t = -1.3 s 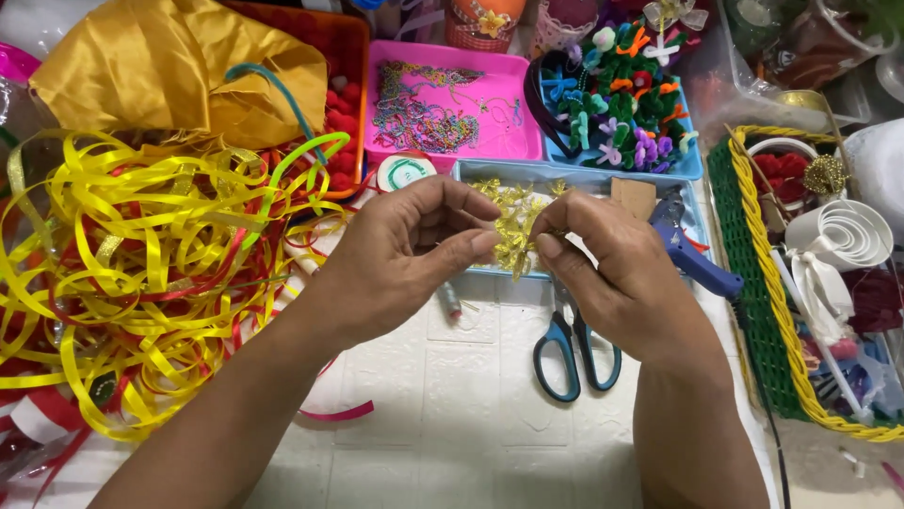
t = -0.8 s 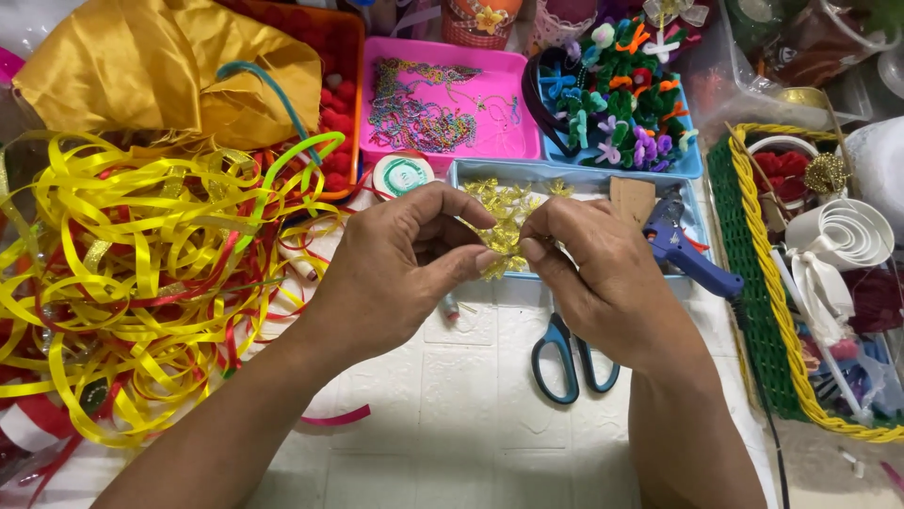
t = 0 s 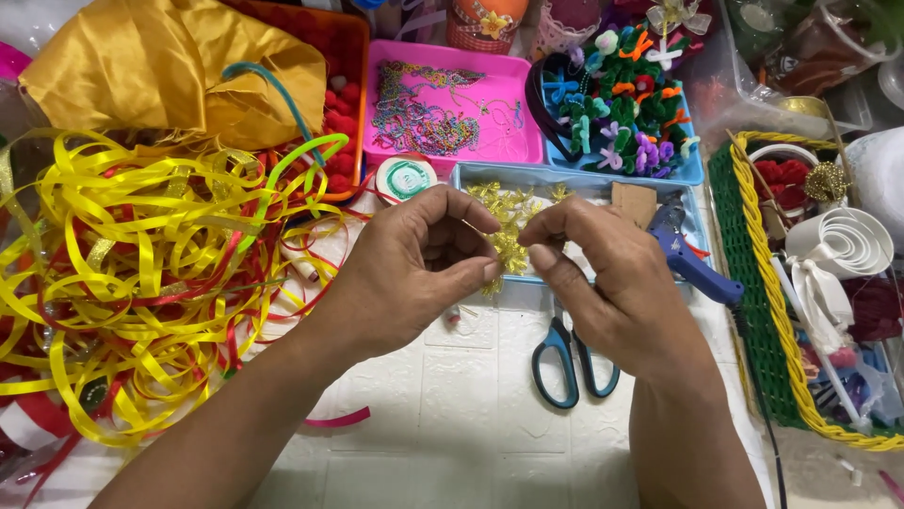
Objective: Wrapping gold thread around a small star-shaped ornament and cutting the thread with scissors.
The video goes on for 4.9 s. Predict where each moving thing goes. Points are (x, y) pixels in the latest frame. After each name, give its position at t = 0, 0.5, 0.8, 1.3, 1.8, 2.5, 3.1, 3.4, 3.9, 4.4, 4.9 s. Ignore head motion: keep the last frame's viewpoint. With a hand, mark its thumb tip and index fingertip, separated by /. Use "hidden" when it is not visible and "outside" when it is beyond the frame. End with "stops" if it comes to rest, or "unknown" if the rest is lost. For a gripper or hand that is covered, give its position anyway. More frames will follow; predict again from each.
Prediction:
small gold tinsel star ornament: (501, 259) (503, 256) (502, 258) (502, 260) (496, 251) (502, 259) (506, 247) (511, 249) (510, 247) (521, 228) (504, 242)
left hand: (498, 271)/(491, 238) (502, 267)/(499, 245) (501, 251)/(504, 252) (498, 253)/(501, 257) (489, 233)/(487, 239) (501, 246)/(499, 238) (497, 236)/(491, 224) (499, 241)/(497, 227) (500, 240)/(499, 238) (514, 250)/(509, 226) (493, 223)/(485, 233)
right hand: (534, 247)/(527, 244) (523, 248)/(520, 257) (518, 252)/(530, 261) (526, 250)/(525, 260) (514, 241)/(513, 247) (516, 244)/(524, 259) (528, 229)/(513, 226) (520, 235)/(522, 247) (518, 229)/(520, 239) (541, 212)/(539, 212) (524, 224)/(519, 225)

